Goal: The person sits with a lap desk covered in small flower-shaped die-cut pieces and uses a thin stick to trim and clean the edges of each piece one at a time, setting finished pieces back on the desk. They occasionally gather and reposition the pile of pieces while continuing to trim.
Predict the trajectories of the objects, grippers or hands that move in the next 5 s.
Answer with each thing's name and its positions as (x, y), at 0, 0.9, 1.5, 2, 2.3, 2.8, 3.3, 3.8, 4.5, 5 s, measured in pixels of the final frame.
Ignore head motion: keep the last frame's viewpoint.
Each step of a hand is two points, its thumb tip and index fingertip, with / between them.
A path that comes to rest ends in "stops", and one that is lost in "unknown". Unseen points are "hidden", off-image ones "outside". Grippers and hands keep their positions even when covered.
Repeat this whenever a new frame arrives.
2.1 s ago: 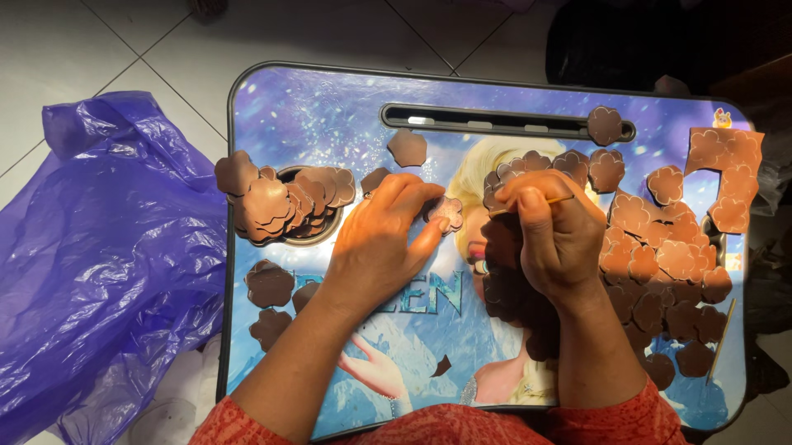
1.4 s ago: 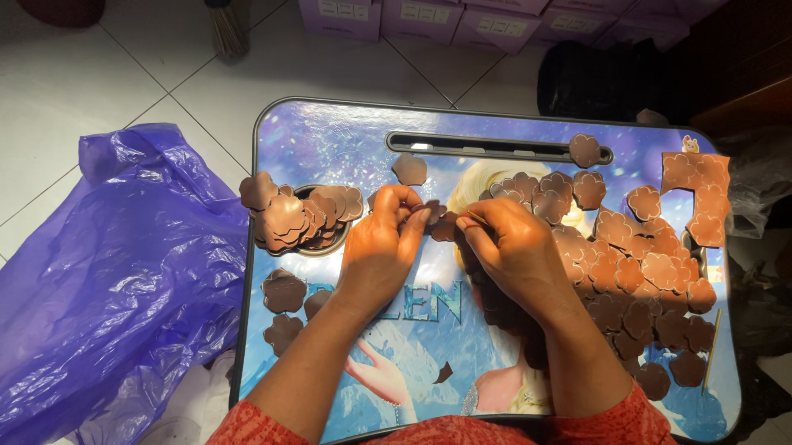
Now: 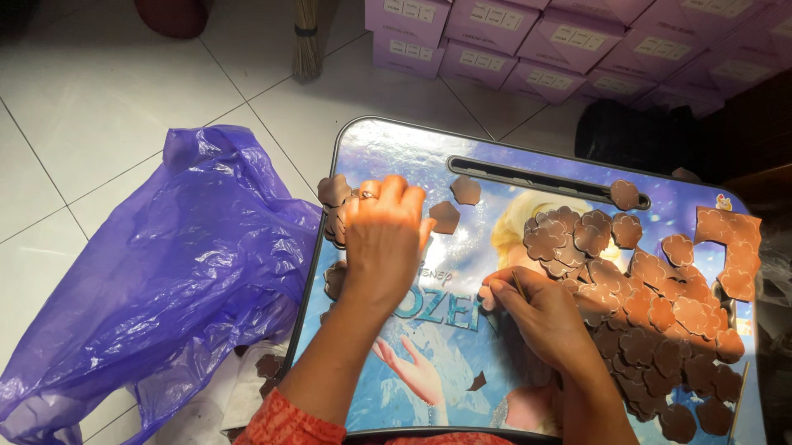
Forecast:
thin wooden stick: hidden hidden hidden hidden hidden hidden (569, 225) (538, 225) (502, 227) hidden
small pale brown flower template: (488, 295) (512, 330) (511, 310) (500, 302) (492, 305) (507, 273) (523, 236) (480, 241) (470, 238) (475, 236)
dark brown angular cutout: (443, 218) (467, 244) (483, 197) (412, 310) (407, 309) (412, 308) (472, 256) (473, 244) stops
brown rounded cutout: (465, 189) (465, 189) (466, 184) (413, 295) (394, 302) (376, 296) stops
left hand: (437, 225)/(424, 208) (490, 268)/(478, 248) (503, 214)/(497, 188) (401, 325)/(400, 287) (394, 334)/(384, 301) (336, 338)/(326, 322) (469, 259)/(468, 237) (468, 257)/(462, 234) (453, 241)/(455, 231) (464, 247)/(453, 240)
right hand: (499, 285)/(494, 290) (520, 319)/(514, 324) (518, 299)/(513, 307) (506, 290)/(499, 293) (499, 293)/(491, 294) (454, 323)/(449, 309) (529, 231)/(533, 217) (495, 231)/(493, 230) (477, 229)/(486, 230) (498, 231)/(496, 227)

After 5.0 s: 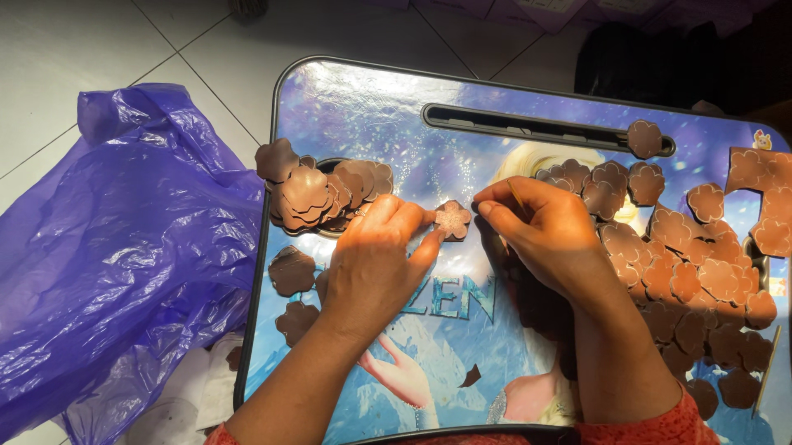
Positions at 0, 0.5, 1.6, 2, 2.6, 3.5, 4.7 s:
left hand: (439, 234)/(425, 225) (437, 234)/(429, 220) (436, 234)/(426, 214) (436, 236)/(431, 211) (436, 237)/(433, 214) (441, 235)/(432, 214) (448, 262)/(449, 216)
right hand: (484, 210)/(481, 203) (473, 224)/(472, 212) (475, 228)/(474, 216) (482, 227)/(474, 212) (476, 229)/(470, 212) (470, 229)/(471, 209) (481, 216)/(478, 208)

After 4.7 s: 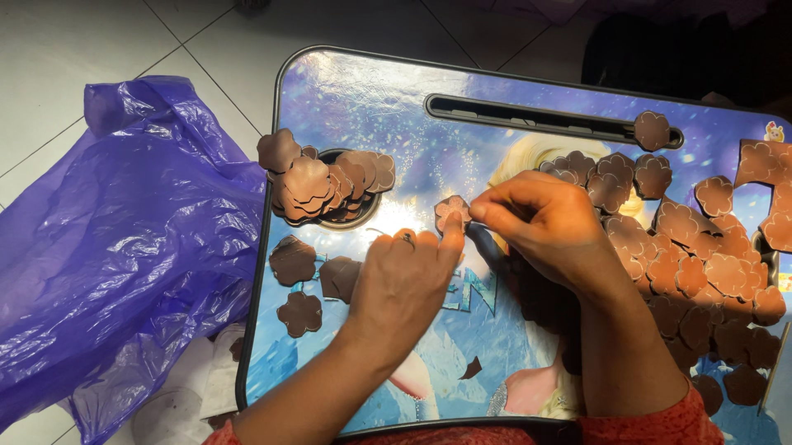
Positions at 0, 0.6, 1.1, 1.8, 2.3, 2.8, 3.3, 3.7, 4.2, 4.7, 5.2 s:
thin wooden stick: hidden (489, 222) (477, 227) (477, 223) (483, 218) (483, 216) (487, 210) (486, 207) (495, 201) (486, 205) (485, 200)
left hand: (449, 255)/(450, 209) (452, 277)/(441, 227) (428, 270)/(432, 238) (428, 272)/(435, 229) (430, 273)/(439, 224) (428, 275)/(437, 223) (428, 277)/(429, 256) (426, 278)/(425, 269) (458, 273)/(440, 226) (432, 282)/(429, 257) (433, 280)/(430, 242)
right hand: (483, 208)/(480, 201) (453, 221)/(456, 223) (447, 229)/(450, 228) (444, 219)/(449, 219) (447, 215)/(450, 216) (451, 211)/(452, 213) (452, 204)/(455, 208) (454, 199)/(457, 201) (463, 197)/(466, 199) (450, 201)/(453, 203) (454, 194)/(455, 200)

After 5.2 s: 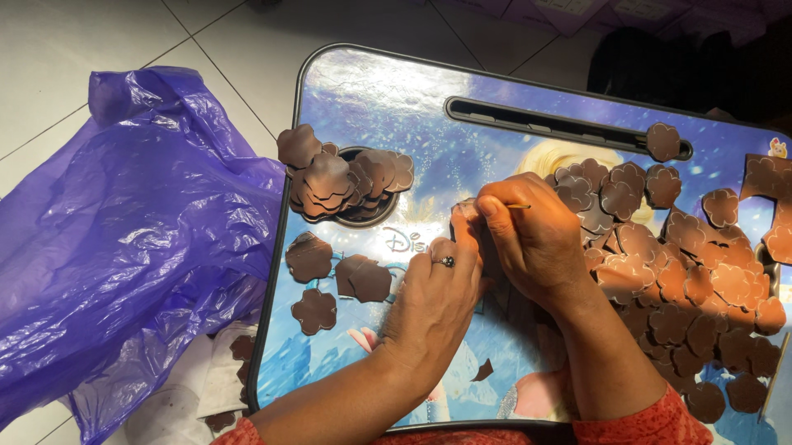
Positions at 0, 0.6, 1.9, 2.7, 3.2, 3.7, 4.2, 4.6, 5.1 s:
thin wooden stick: (516, 206) (499, 187) (518, 185) (512, 191) (521, 201) (523, 210) (520, 215) (527, 210) (525, 218)
left hand: (455, 283)/(453, 246) (449, 288)/(445, 254) (479, 278)/(465, 225) (488, 282)/(469, 218) (489, 278)/(469, 218) (491, 280)/(472, 215) (487, 281)/(473, 223) (479, 265)/(476, 214) (478, 234)/(470, 226)
right hand: (485, 199)/(485, 205) (470, 182)/(473, 189) (514, 171)/(509, 184) (503, 180)/(502, 188) (506, 193)/(508, 200) (508, 205)/(513, 212) (502, 211)/(507, 218) (511, 205)/(516, 210) (498, 221)/(505, 225)

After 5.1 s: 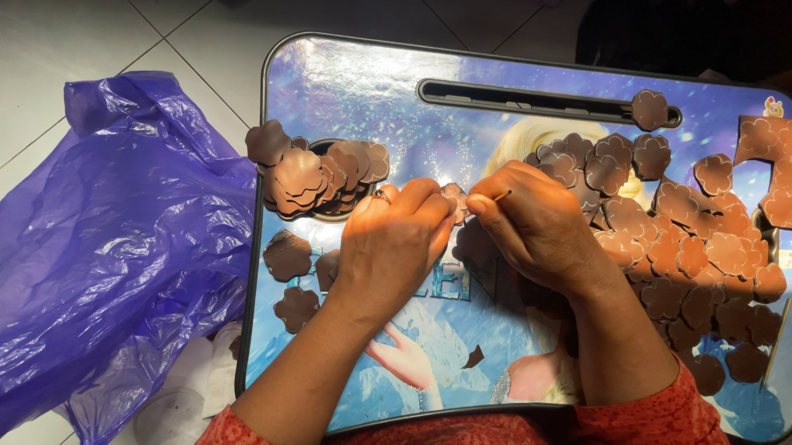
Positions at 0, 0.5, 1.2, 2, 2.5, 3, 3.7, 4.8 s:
thin wooden stick: (497, 198) (486, 210) (549, 189) (467, 188) (574, 170) (479, 204) (501, 194) (502, 179)
small pale brown flower template: (453, 203) (450, 201) (457, 207) (453, 208) (453, 216) (452, 223) (467, 220) (460, 202)
dark brown angular cutout: (453, 205) (450, 203) (457, 209) (408, 162) (483, 226) hidden hidden hidden
brown scalloped cutout: (267, 142) (267, 142) (267, 142) (267, 142) (267, 142) (267, 142) (377, 143) (456, 204)
left hand: (453, 217)/(444, 209) (444, 218)/(442, 204) (451, 217)/(447, 192) (409, 165)/(400, 154) (480, 229)/(476, 213) (235, 126)/(196, 95) (349, 150)/(345, 144) (447, 222)/(436, 194)
right hand: (470, 203)/(478, 207) (459, 211)/(466, 213) (537, 168)/(515, 192) (457, 226)/(466, 190) (529, 215)/(535, 185) (463, 220)/(463, 217) (482, 212)/(478, 213) (477, 192)/(474, 181)

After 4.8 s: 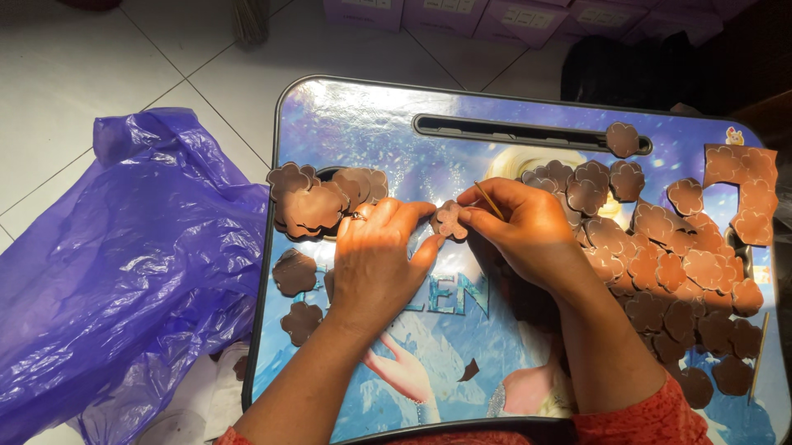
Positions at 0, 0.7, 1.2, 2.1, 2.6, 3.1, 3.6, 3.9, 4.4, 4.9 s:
thin wooden stick: (488, 200) (475, 195) (496, 189) (481, 201) (522, 185) (480, 213) (473, 215) (476, 206) (487, 196) (491, 201)
left hand: (439, 238)/(429, 213) (421, 224)/(425, 210) (437, 226)/(425, 215) (438, 228)/(428, 210) (462, 259)/(449, 215) (434, 268)/(431, 275) (433, 267)/(430, 277) (432, 266)/(433, 265) (462, 264)/(442, 222) (463, 265)/(446, 213)
right hand: (466, 211)/(463, 202) (456, 208)/(454, 196) (471, 204)/(469, 192) (471, 220)/(467, 208) (515, 171)/(490, 181) (454, 213)/(454, 213) (450, 215)/(450, 218) (454, 204)/(454, 205) (464, 193)/(465, 197) (467, 201)/(472, 204)

